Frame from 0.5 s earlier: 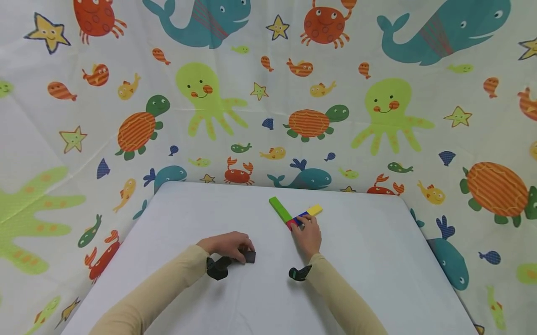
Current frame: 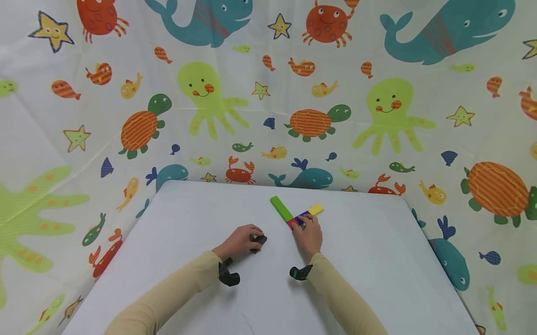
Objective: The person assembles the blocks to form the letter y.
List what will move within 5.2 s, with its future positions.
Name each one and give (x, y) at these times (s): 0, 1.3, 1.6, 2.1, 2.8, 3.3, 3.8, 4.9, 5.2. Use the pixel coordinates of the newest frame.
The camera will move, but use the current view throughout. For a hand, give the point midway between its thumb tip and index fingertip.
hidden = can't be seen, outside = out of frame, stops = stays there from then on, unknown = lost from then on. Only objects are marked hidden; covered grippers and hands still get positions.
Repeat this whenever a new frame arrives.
dark rectangular block: (258, 242) (275, 232) (277, 232) (280, 231) stops
left hand: (258, 243) (270, 237) (272, 235) (274, 234) (278, 233) (278, 232) (279, 232) (278, 231) (267, 231)

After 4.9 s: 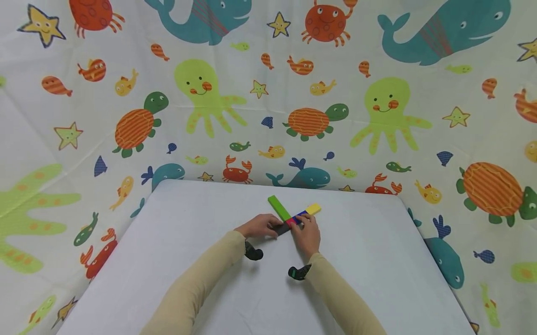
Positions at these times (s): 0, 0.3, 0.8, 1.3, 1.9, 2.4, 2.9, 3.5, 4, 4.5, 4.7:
dark rectangular block: hidden (220, 265) (220, 265) (217, 265) (234, 249) (235, 248) (240, 250) (251, 244) (259, 240) (264, 237) (264, 237)
left hand: (275, 231) (264, 231) (237, 252) (227, 262) (236, 244) (232, 246) (236, 254) (248, 247) (257, 244) (261, 242) (261, 241)

